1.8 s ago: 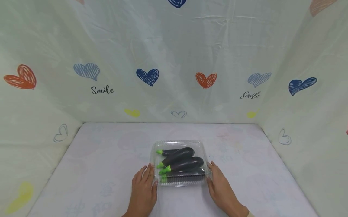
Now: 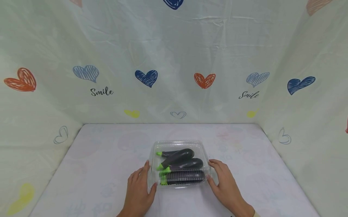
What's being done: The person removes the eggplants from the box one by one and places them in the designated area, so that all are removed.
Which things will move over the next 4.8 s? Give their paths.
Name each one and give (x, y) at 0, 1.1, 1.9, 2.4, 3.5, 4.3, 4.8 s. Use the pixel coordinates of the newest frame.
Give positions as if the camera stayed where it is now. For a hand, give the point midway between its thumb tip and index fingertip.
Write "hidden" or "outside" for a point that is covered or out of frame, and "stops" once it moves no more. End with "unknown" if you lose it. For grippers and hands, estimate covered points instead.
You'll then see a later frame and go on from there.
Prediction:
left hand: (150, 175) (147, 167) (149, 166) (149, 167) (150, 172) (150, 173) (151, 174)
right hand: (207, 171) (209, 160) (208, 151) (208, 143) (205, 139) (201, 143) (201, 146)

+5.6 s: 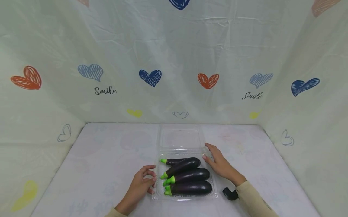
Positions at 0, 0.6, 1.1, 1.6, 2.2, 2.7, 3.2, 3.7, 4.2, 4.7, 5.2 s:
dark purple eggplant with green stem: (189, 188) (189, 188) (189, 188) (190, 187) (189, 187) (190, 183) (197, 172) (206, 160) (216, 150) (221, 144) (223, 141)
right hand: (203, 151) (198, 169) (195, 187) (195, 191) (195, 191) (196, 188) (202, 176) (212, 164) (224, 155) (228, 149) (230, 145)

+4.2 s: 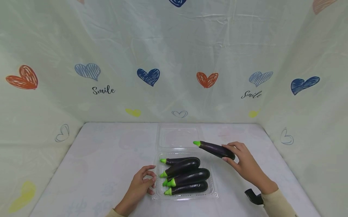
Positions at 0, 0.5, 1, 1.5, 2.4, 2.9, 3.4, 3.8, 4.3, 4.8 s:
dark purple eggplant with green stem: (215, 150) (221, 144) (223, 141) (222, 139) (220, 136) stops
right hand: (223, 154) (228, 148) (230, 144) (229, 141) (226, 137) (226, 136) (225, 138) (220, 142) (209, 153) (198, 169)

